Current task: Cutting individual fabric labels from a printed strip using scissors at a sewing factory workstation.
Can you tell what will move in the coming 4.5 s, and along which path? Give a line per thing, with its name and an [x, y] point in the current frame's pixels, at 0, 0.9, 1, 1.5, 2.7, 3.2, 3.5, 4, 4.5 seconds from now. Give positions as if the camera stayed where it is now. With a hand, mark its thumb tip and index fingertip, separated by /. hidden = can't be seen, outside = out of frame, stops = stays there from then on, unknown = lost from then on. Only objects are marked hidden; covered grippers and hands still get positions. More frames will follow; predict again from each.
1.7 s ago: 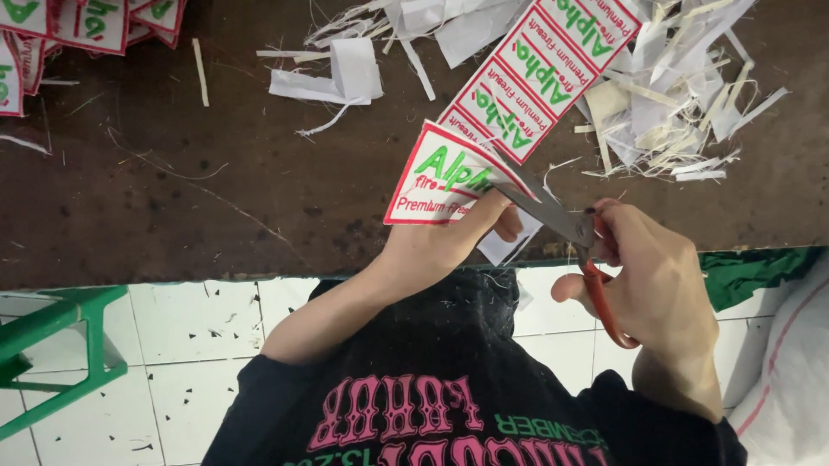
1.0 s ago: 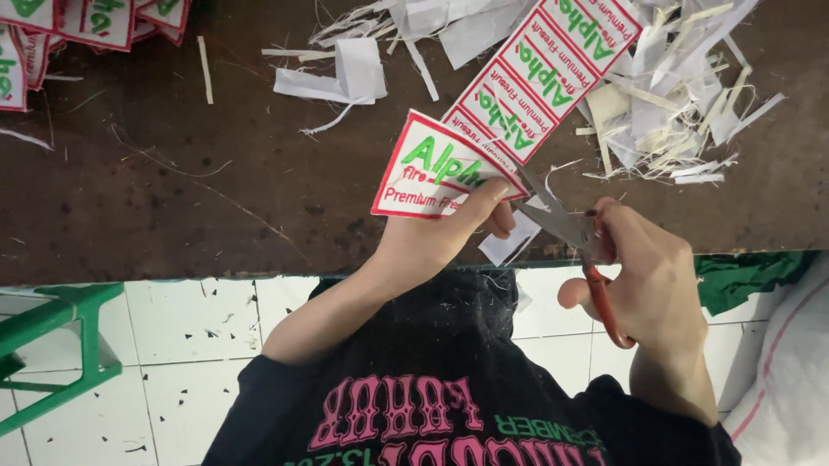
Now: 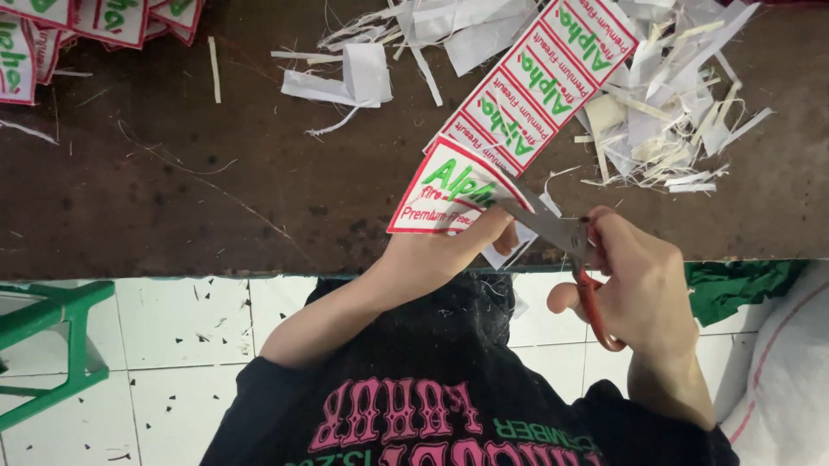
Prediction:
red-handled scissors: [574, 242] [571, 236] [570, 235] [564, 232] [556, 228] [554, 230] [551, 230] [558, 228] [557, 233]
single Alpha fabric label: [453, 193] [458, 195] [458, 193] [450, 176] [460, 185] [462, 186] [469, 191] [480, 192] [477, 176]
left hand: [513, 206]/[505, 233] [523, 210]/[511, 230] [522, 209]/[513, 229] [493, 186]/[499, 165] [518, 188]/[529, 160] [515, 190]/[532, 162] [522, 199]/[533, 171] [496, 197]/[502, 157] [500, 165]/[503, 156]
right hand: [546, 298]/[592, 252] [542, 293]/[584, 240] [540, 291]/[590, 247] [530, 280]/[582, 243] [522, 292]/[575, 244] [520, 288]/[574, 245] [520, 293]/[571, 242] [518, 276]/[579, 241] [531, 296]/[571, 239]

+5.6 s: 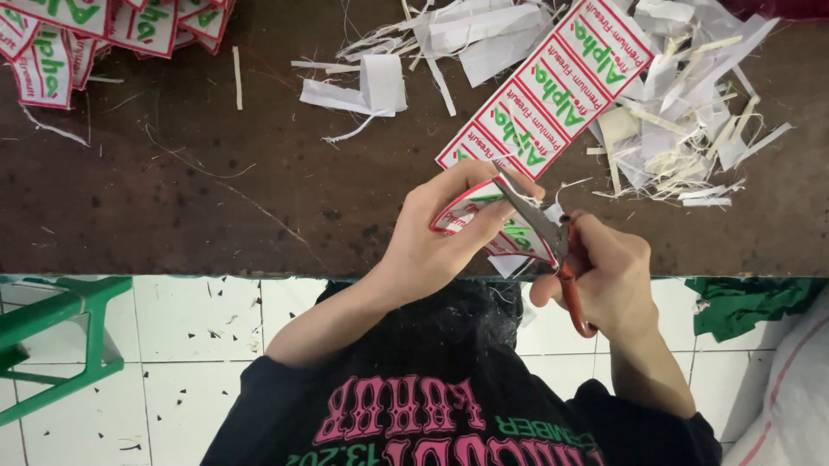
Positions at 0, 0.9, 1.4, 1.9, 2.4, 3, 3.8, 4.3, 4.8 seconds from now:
red-handled scissors: [557, 246] [554, 247] [547, 250] [540, 247] [539, 251] [543, 252] [585, 255] [585, 232] [579, 256]
single Alpha fabric label: [492, 223] [484, 228] [487, 231] [487, 235] [486, 239] [490, 240] [231, 1] outside outside
left hand: [512, 202]/[525, 197] [502, 194]/[528, 192] [496, 197]/[495, 209] [499, 201]/[503, 207] [499, 207]/[523, 206] [507, 215]/[519, 211] outside [478, 87]/[456, 56] [492, 163]/[445, 130]
right hand: [532, 298]/[588, 265] [538, 302]/[578, 265] [534, 304]/[551, 248] [528, 309]/[554, 255] [532, 280]/[567, 268] [533, 315]/[556, 277] [558, 259]/[594, 278] [556, 249]/[609, 264] [550, 278]/[609, 285]

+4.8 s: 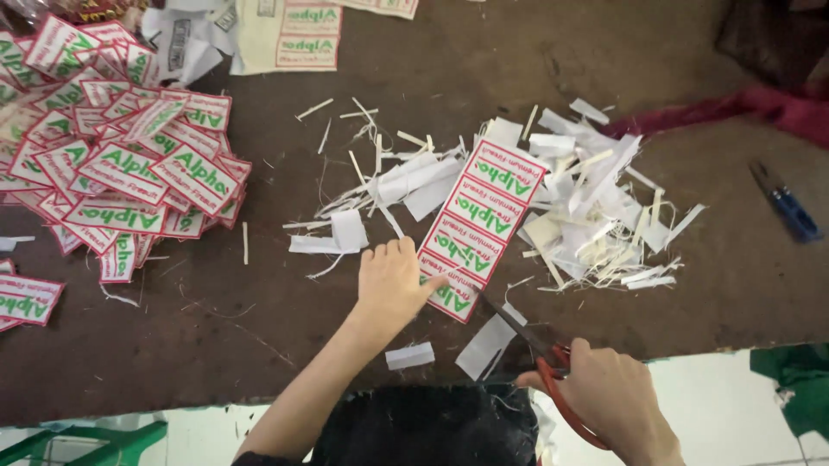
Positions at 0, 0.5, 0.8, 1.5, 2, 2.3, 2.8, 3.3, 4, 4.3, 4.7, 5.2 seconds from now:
red-handled scissors: [541, 352] [547, 361] [529, 399] [479, 361] [472, 393] [499, 390] [488, 367] [491, 370] [487, 370] [486, 370] [492, 373] [496, 374]
strip of Alpha fabric labels: [477, 228] [471, 234] [463, 238] [468, 239] [441, 253] [446, 256] [465, 268] [460, 273] [457, 276] [456, 277] [453, 274] [468, 282]
left hand: [450, 278]/[408, 258] [438, 290]/[406, 255] [437, 302]/[406, 264] [430, 265]/[444, 251] [432, 282]/[433, 256] [432, 277]/[443, 260] [441, 295]/[463, 281] [436, 295]/[455, 283] [437, 299]/[455, 285] [435, 297]/[454, 288] [435, 299]/[454, 288] [444, 313]/[465, 301]
right hand: [517, 377]/[579, 378] [528, 381]/[581, 384] [525, 426]/[552, 421] [499, 382]/[477, 411] [491, 418]/[451, 385] [513, 412]/[491, 416] [498, 393]/[491, 405] [516, 409]/[481, 406] [512, 420]/[475, 404] [510, 417]/[476, 405] [513, 423]/[485, 408] [504, 416]/[487, 409]

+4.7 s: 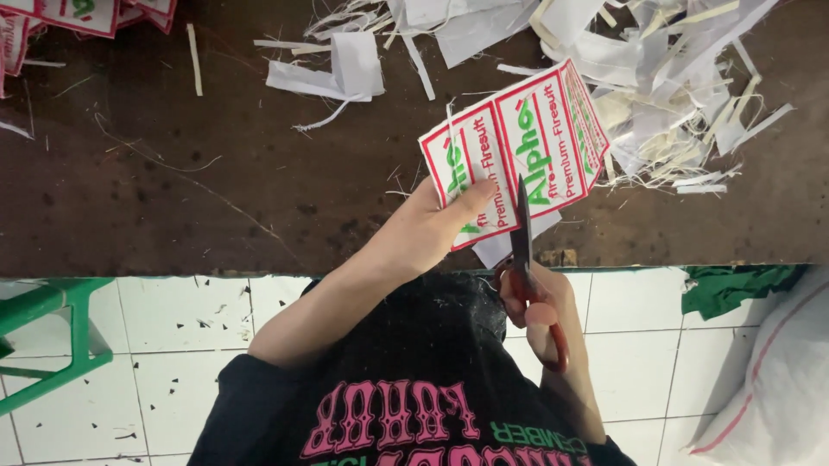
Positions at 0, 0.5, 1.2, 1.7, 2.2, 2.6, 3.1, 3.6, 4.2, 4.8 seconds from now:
red-handled scissors: [525, 272] [527, 273] [526, 277] [524, 275] [527, 271] [530, 264] [533, 254] [528, 238] [525, 237] [517, 231]
strip of Alpha fabric labels: [521, 151] [534, 163] [530, 185] [526, 191] [545, 199] [581, 197] [534, 145] stops
single Alpha fabric label: hidden hidden hidden hidden hidden [489, 231] [491, 234] [483, 223] [475, 208] [472, 211]
left hand: [502, 184]/[515, 170] [503, 202]/[522, 188] [504, 207]/[506, 180] [500, 200]/[494, 191] [512, 205]/[509, 193] [515, 219]/[515, 210] [522, 220]/[520, 213] [513, 205]/[518, 195] [503, 186]/[512, 155] [499, 195]/[508, 161]
right hand: [556, 332]/[501, 303] [544, 322]/[501, 303] [529, 326]/[509, 308] [500, 300]/[492, 304] [522, 284]/[496, 307] [524, 283]/[503, 303] [495, 281]/[501, 280] [538, 275]/[513, 282] [563, 270]/[502, 269] [554, 265]/[496, 279]

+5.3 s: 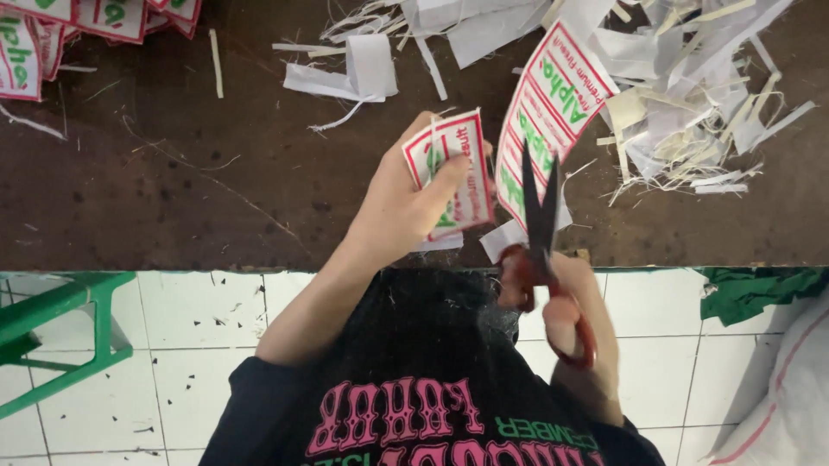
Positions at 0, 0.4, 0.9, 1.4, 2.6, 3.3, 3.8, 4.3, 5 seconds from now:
red-handled scissors: [540, 256] [575, 239] [571, 260] [598, 246] [591, 275] [585, 272] [588, 272] [619, 241] [576, 277]
single Alpha fabric label: [452, 175] [475, 211] [469, 192] [521, 90] [528, 183] [493, 185] [478, 183] [478, 178] [479, 195]
left hand: [465, 160]/[488, 150] [482, 203]/[511, 197] [441, 154]/[495, 193] [494, 148]/[490, 128] [532, 187]/[541, 181] [508, 183]/[535, 179] [489, 181]/[508, 194] [489, 200]/[515, 178] [488, 200]/[515, 193]
right hand: [574, 300]/[503, 301] [580, 271]/[572, 269] [580, 276]/[568, 272] [615, 280]/[572, 276] [610, 316]/[568, 284] [584, 328]/[586, 267] [581, 321]/[581, 252] [625, 292]/[582, 256] [588, 318]/[570, 273]

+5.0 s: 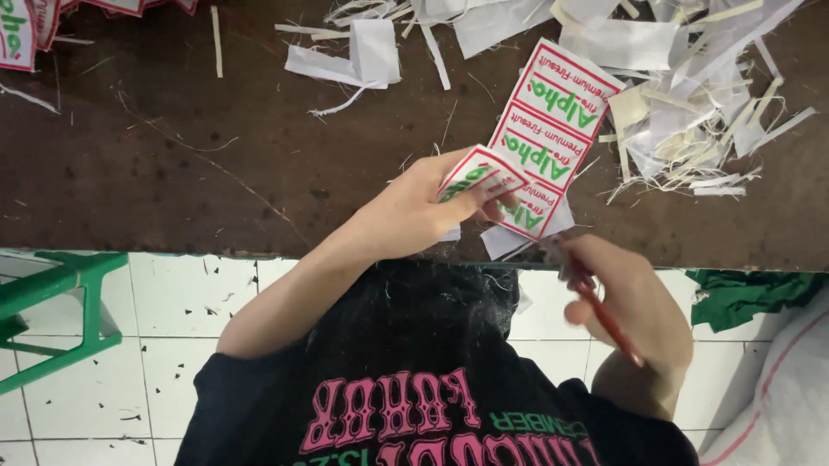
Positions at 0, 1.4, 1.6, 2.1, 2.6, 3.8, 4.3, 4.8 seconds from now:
red-handled scissors: [574, 272] [580, 247] [581, 246] [582, 245] [572, 246] [557, 237] [558, 234] [575, 218]
single Alpha fabric label: [481, 184] [482, 197] [483, 196] [477, 195] [477, 203] [486, 224] [487, 230] [505, 228]
left hand: [490, 189]/[517, 183] [500, 199]/[531, 194] [502, 199]/[535, 197] [503, 196]/[531, 192] [501, 208]/[528, 201] [493, 206]/[523, 197] [498, 212]/[511, 222] [509, 241]/[520, 198]
right hand: [584, 312]/[567, 269] [554, 308]/[590, 233] [557, 306]/[597, 247] [550, 297]/[611, 262] [554, 303]/[606, 263] [537, 292]/[592, 253] [545, 297]/[587, 253] [527, 253]/[529, 232]

